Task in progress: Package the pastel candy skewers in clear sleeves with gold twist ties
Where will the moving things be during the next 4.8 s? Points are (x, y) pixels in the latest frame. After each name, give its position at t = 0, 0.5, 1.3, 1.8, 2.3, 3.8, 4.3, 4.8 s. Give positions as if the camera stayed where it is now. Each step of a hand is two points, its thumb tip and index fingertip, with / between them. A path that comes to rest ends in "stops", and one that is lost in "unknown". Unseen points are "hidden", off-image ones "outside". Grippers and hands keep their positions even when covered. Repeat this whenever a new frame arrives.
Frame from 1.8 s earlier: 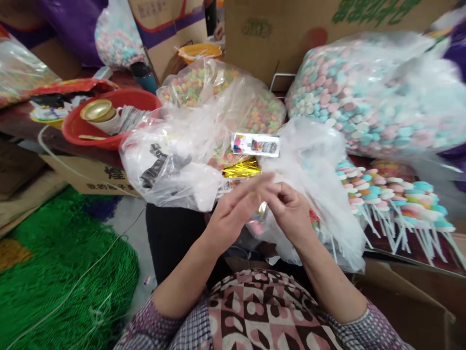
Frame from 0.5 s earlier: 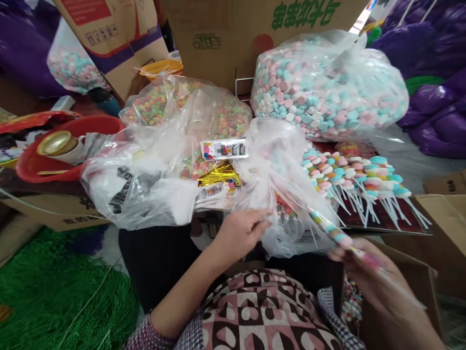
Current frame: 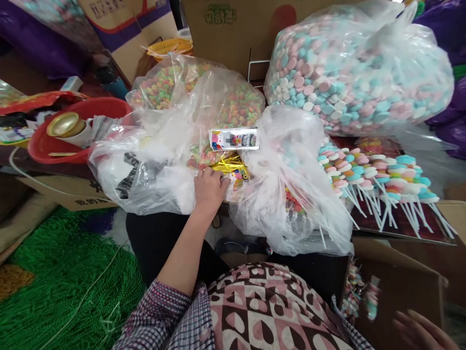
clear printed sleeve: (229, 180) (237, 172) (275, 190) (284, 193) (283, 197) (332, 171) hidden hidden
pastel candy skewer: hidden hidden hidden hidden (358, 172) (440, 188) outside (445, 197)
left hand: (226, 178)/(222, 176) (234, 169)/(234, 173) (267, 193)/(261, 198) (276, 194)/(268, 199) (265, 189)/(256, 205) (333, 148)/(318, 156) (333, 136)/(331, 140) (321, 145)/(322, 143)

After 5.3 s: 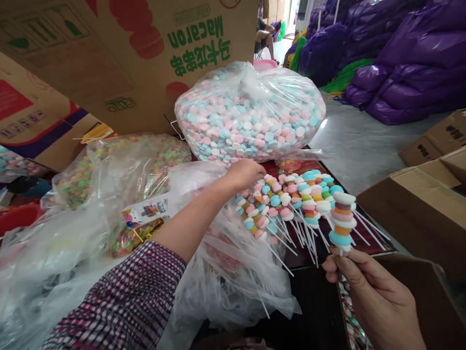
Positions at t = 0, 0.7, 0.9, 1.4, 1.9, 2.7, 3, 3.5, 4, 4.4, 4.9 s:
clear printed sleeve: hidden (221, 242) (205, 268) (198, 299) (184, 289) hidden hidden (192, 280) (187, 296) (193, 319) (193, 304)
pastel candy skewer: (342, 224) (357, 228) (325, 225) (204, 247) (220, 206) (210, 227) (208, 242) (219, 263) (212, 288) (210, 279) (211, 282)
pink marshmallow piece: hidden hidden hidden hidden hidden hidden hidden (189, 255) (176, 272) (181, 272) (180, 267)
left hand: (260, 177)/(263, 177) (234, 205)/(236, 209) (212, 245)/(218, 240) (190, 281)/(198, 273) (184, 263)/(187, 260) (217, 234)/(220, 231) (214, 237)/(217, 234) (183, 252)/(194, 251) (169, 268)/(178, 266) (179, 280)/(190, 266) (172, 268)/(188, 260)
right hand: (334, 259)/(333, 251) (344, 271)/(345, 258) (319, 274)/(318, 259) (215, 275)/(216, 274) (223, 234)/(225, 235) (217, 259)/(218, 253) (216, 274)/(220, 269) (232, 298)/(231, 287) (227, 317)/(224, 301) (226, 315)/(226, 299) (231, 316)/(228, 302)

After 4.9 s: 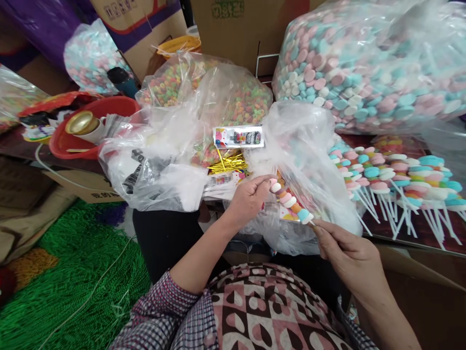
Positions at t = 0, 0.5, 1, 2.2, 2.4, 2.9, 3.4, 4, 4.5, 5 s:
clear printed sleeve: (282, 211) (280, 208) (277, 205) (276, 208) (276, 206) (266, 202) (278, 217) (272, 199) (263, 173) (247, 157)
pastel candy skewer: (292, 204) (293, 205) (287, 200) (287, 170) (285, 172) (313, 215) (307, 224) (294, 215) (283, 201) (271, 189)
pink marshmallow piece: (273, 182) (273, 183) (273, 179) (283, 147) (275, 150) (292, 202) (281, 217) hidden hidden hidden
left hand: (270, 180)/(279, 180) (279, 185)/(280, 177) (277, 186)/(279, 175) (275, 201)/(267, 212) (270, 198)/(262, 211) (257, 196)/(261, 203) (276, 215)/(274, 213) (285, 196)/(270, 158) (279, 169)/(252, 145) (287, 173)/(285, 171)
right hand: (315, 230)/(308, 222) (313, 229)/(305, 226) (303, 224)/(294, 222) (289, 198)/(285, 195) (300, 199)/(293, 198) (341, 234)/(334, 232) (339, 233)/(334, 235) (320, 229)/(311, 232) (304, 227)/(296, 226) (287, 219)/(280, 215)

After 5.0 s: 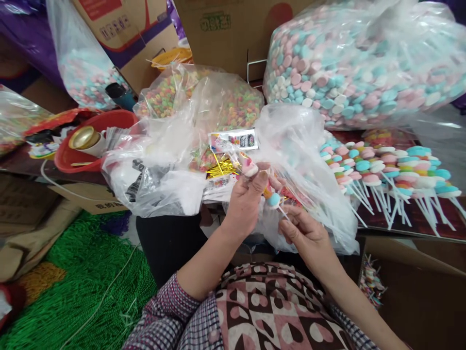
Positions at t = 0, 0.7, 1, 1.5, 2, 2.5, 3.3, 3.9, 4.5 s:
clear printed sleeve: (239, 160) (237, 163) (235, 175) (242, 178) (237, 184) (245, 178) (240, 179) (229, 179) (274, 191)
pastel candy skewer: (264, 189) (257, 188) (250, 192) (253, 191) (247, 190) (247, 181) (242, 182) (232, 183) (272, 194)
left hand: (275, 173)/(275, 171) (265, 175)/(270, 189) (240, 173)/(258, 161) (256, 173)/(261, 181) (248, 187)/(253, 169) (258, 196)/(265, 194) (264, 205)/(258, 216) (251, 194)/(257, 208) (268, 215)/(266, 218)
right hand: (281, 216)/(276, 213) (273, 217)/(265, 223) (271, 221)/(266, 231) (270, 212)/(266, 218) (264, 217)/(258, 217) (264, 209)/(261, 219) (270, 208)/(263, 193) (258, 215)/(251, 214) (259, 202)/(261, 191)

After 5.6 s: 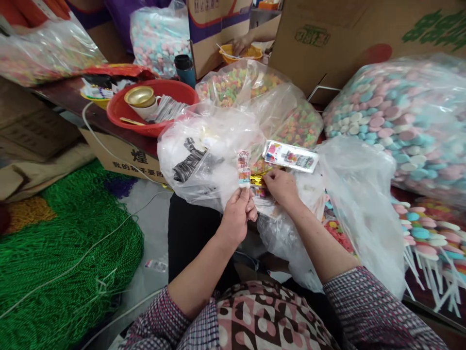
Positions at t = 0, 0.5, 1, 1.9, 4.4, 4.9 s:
clear printed sleeve: (244, 169) (274, 176) (283, 183) (296, 188) hidden hidden
pastel candy skewer: (244, 174) (272, 181) (281, 188) (292, 192) hidden hidden
gold twist tie: (262, 178) (269, 199) (278, 209) (282, 209) hidden hidden
clear printed sleeve: hidden hidden hidden (263, 195) (264, 188) (269, 187)
right hand: (265, 175)/(264, 179) (275, 204)/(269, 209) (285, 214)/(278, 212) (286, 213)/(283, 218) unknown

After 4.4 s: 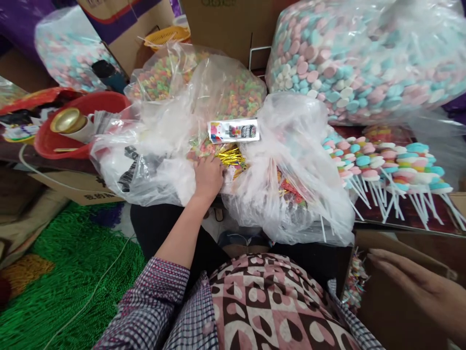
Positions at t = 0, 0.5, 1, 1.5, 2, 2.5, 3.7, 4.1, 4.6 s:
clear printed sleeve: (224, 171) (229, 169) (244, 163) (252, 163) (255, 169) (230, 172) (247, 170) (268, 182) (282, 180)
gold twist tie: hidden hidden hidden (247, 157) (254, 168) (227, 143) hidden hidden hidden
left hand: (221, 165)/(221, 167) (221, 166)/(221, 168) (239, 163)/(238, 168) (249, 166)/(245, 164) (247, 159)/(239, 173) (222, 139)/(218, 152) (235, 156)/(229, 174) (259, 172)/(250, 187) (272, 171)/(263, 189)

